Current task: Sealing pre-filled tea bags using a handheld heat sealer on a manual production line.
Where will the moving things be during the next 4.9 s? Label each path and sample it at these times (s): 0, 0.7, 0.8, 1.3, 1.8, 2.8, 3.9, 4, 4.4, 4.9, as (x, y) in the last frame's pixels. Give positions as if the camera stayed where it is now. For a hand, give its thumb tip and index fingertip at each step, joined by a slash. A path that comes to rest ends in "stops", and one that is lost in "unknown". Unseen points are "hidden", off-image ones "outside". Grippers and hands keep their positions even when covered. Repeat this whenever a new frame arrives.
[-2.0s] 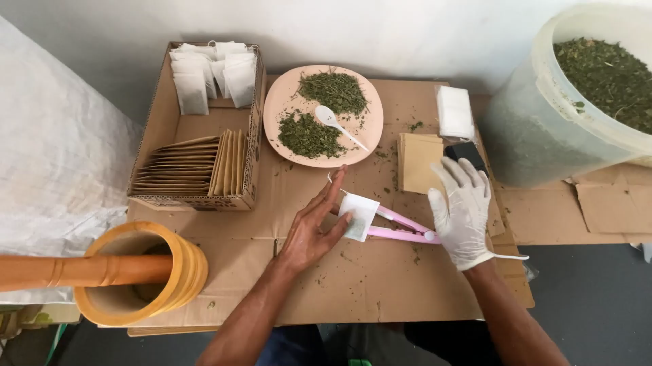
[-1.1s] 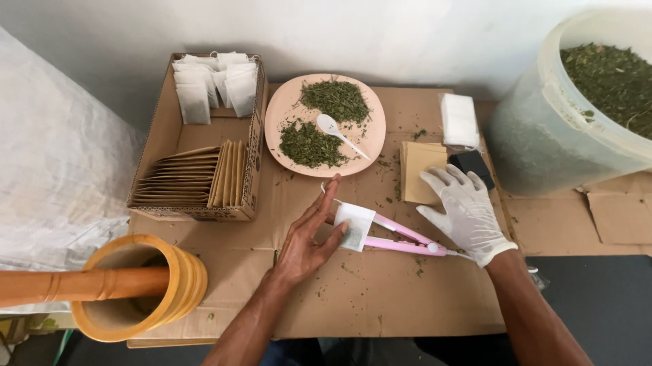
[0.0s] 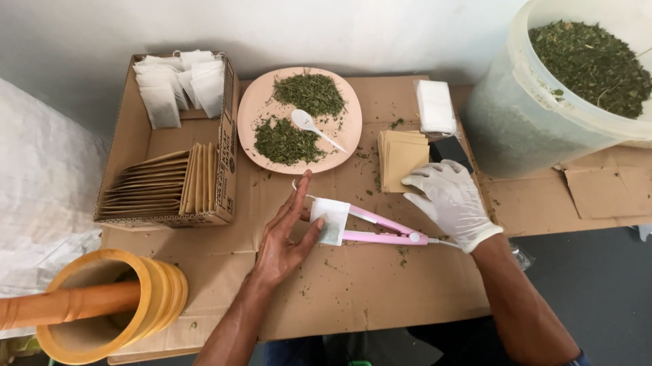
white filled tea bag: (328, 222) (323, 220) (321, 220) (320, 220) (321, 218) (374, 230) (397, 209) (391, 213) (378, 218) (379, 239)
brown kraft paper pouch: (409, 167) (431, 150) (418, 156) (392, 179) (416, 161) (354, 240) (339, 229) (343, 230) (346, 232) (354, 226)
left hand: (322, 222)/(307, 179) (318, 225)/(298, 177) (316, 224)/(296, 176) (313, 219)/(293, 176) (314, 217)/(292, 174) (362, 228)/(369, 178) (331, 210)/(293, 148) (331, 211)/(299, 151) (338, 219)/(314, 156) (364, 243)/(369, 205)
right hand: (403, 193)/(407, 182) (457, 155)/(451, 141) (455, 163)/(446, 153) (416, 184)/(417, 162) (452, 166)/(474, 136) (379, 231)/(373, 217) (408, 202)/(397, 187) (397, 209)/(385, 200) (384, 210)/(373, 215) (374, 226)/(373, 227)

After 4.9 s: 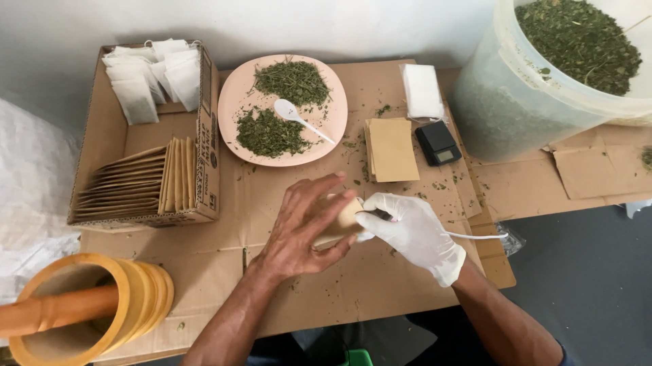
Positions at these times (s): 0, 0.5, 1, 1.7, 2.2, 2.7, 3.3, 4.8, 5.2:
white filled tea bag: (367, 232) (378, 242) (382, 240) (378, 247) (380, 248) hidden hidden hidden hidden
brown kraft paper pouch: (341, 219) (348, 224) (352, 228) (359, 222) (359, 233) (362, 234) stops
left hand: (351, 236)/(355, 197) (362, 242)/(369, 209) (365, 244)/(361, 209) (364, 254)/(367, 187) (357, 256)/(373, 198) (363, 261)/(376, 202) (364, 262)/(375, 203) (369, 259)/(379, 206) (371, 256)/(378, 203)
right hand: (362, 218)/(360, 219) (359, 226)/(372, 233) (369, 209)/(380, 234) (371, 223)/(367, 223) (371, 233)/(368, 218) (374, 236)/(368, 234) (377, 238)/(367, 238) (378, 231)/(375, 231) (381, 228)/(379, 228)

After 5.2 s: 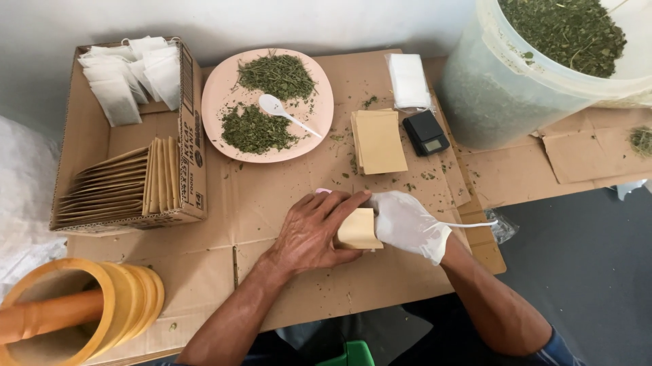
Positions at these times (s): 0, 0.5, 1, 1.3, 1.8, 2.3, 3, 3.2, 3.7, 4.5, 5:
white filled tea bag: hidden (367, 253) (382, 186) (392, 196) (377, 188) (374, 184) (370, 180) (366, 179) (353, 184) (353, 189) (356, 194)
brown kraft paper pouch: (357, 229) (355, 231) (344, 215) (342, 215) (346, 212) (345, 210) (343, 206) (342, 206) (337, 196) stops
left hand: (363, 248)/(368, 194) (361, 248)/(366, 194) (351, 236)/(345, 174) (351, 240)/(340, 169) (357, 243)/(342, 166) (359, 236)/(344, 177) (358, 234)/(340, 173) (358, 233)/(339, 172) (353, 217)/(329, 161) (354, 211)/(332, 164) (354, 211)/(334, 169)
right hand: (373, 219)/(371, 219) (374, 222)/(374, 218) (388, 203)/(383, 183) (399, 203)/(390, 184) (383, 195)/(376, 182) (376, 186)/(372, 173) (369, 184)/(368, 172) (366, 189)/(363, 178) (365, 199)/(356, 188) (365, 203)/(356, 184) (362, 208)/(357, 191)

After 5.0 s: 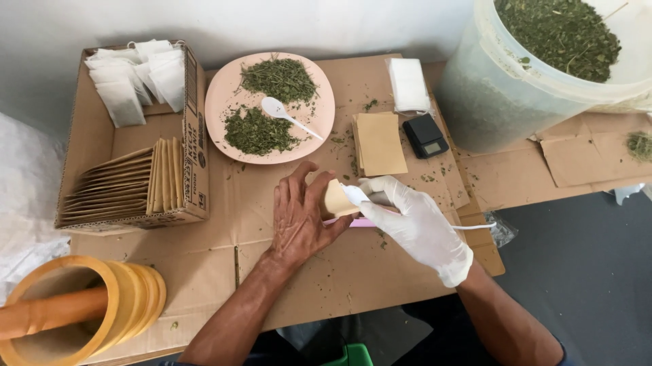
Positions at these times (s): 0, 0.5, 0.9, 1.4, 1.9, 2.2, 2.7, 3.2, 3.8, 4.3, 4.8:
brown kraft paper pouch: (339, 199) (336, 202) (339, 204) (340, 206) (342, 209) (343, 211) (343, 192) (346, 193) (352, 200) (350, 208) (348, 215)
left hand: (354, 213)/(333, 171) (352, 212)/(334, 175) (355, 213)/(338, 176) (354, 215)/(339, 184) (356, 215)/(342, 189) (356, 216)/(344, 192) (293, 179)/(312, 169) (306, 194)/(316, 184) (328, 210)/(326, 183) (337, 224)/(338, 200) (345, 228)/(350, 212)
right hand: (361, 209)/(356, 192) (359, 217)/(349, 199) (363, 216)/(351, 196) (344, 227)/(332, 211) (335, 234)/(334, 232) (334, 232)/(330, 227) (369, 211)/(352, 193) (373, 216)/(352, 200) (369, 230)/(348, 212) (371, 231)/(350, 217) (369, 240)/(345, 221)

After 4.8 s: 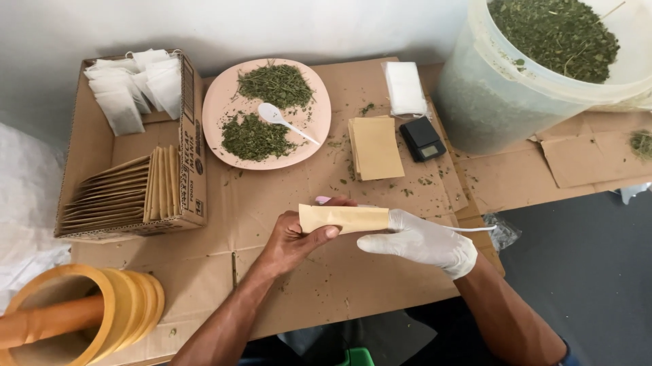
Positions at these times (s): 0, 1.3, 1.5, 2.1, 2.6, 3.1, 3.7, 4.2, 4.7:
brown kraft paper pouch: (343, 219) (329, 203) (336, 200) (335, 233) (339, 242) (340, 246) (336, 241) (336, 247) (336, 240)
left hand: (340, 231)/(345, 216) (325, 219)/(323, 198) (323, 222)/(324, 203) (329, 215)/(330, 213) (324, 211)/(330, 208) (334, 220)/(337, 210) (322, 214)/(327, 209) (327, 219)/(330, 214) (319, 209)/(325, 210)
right hand: (364, 243)/(340, 225) (357, 219)/(358, 198) (363, 210)/(370, 205) (358, 221)/(358, 217) (350, 212)/(350, 216) (356, 225)/(342, 211) (351, 220)/(342, 209) (348, 219)/(342, 216) (349, 217)/(345, 213)

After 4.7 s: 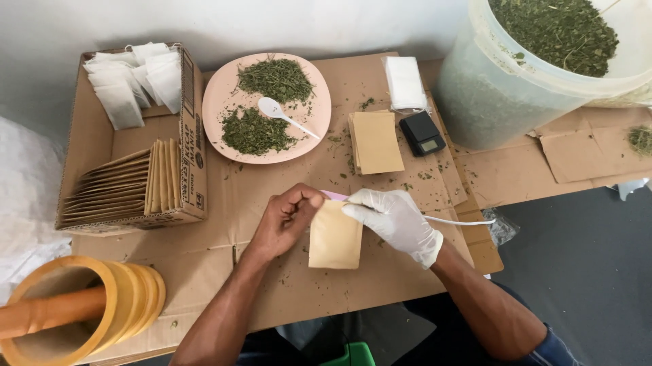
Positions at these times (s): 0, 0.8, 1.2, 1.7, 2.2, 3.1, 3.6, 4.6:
brown kraft paper pouch: (335, 234) (310, 181) (302, 177) (310, 181) (322, 192) (321, 192) (323, 194) (335, 187)
pink handheld heat sealer: (340, 198) (340, 198) (361, 211) (395, 181) (361, 184) (357, 184) (357, 184) (362, 164)
left hand: (318, 203)/(324, 204) (303, 196)/(302, 175) (294, 188)/(291, 175) (300, 195)/(296, 183) (315, 205)/(314, 190) (313, 207)/(314, 192) (315, 208)/(316, 193) (319, 204)/(326, 175)
right hand: (348, 212)/(345, 207) (359, 227)/(368, 191) (362, 228)/(361, 194) (385, 211)/(392, 160) (358, 210)/(362, 167) (355, 202)/(357, 172) (356, 200)/(360, 172) (362, 173)/(365, 151)

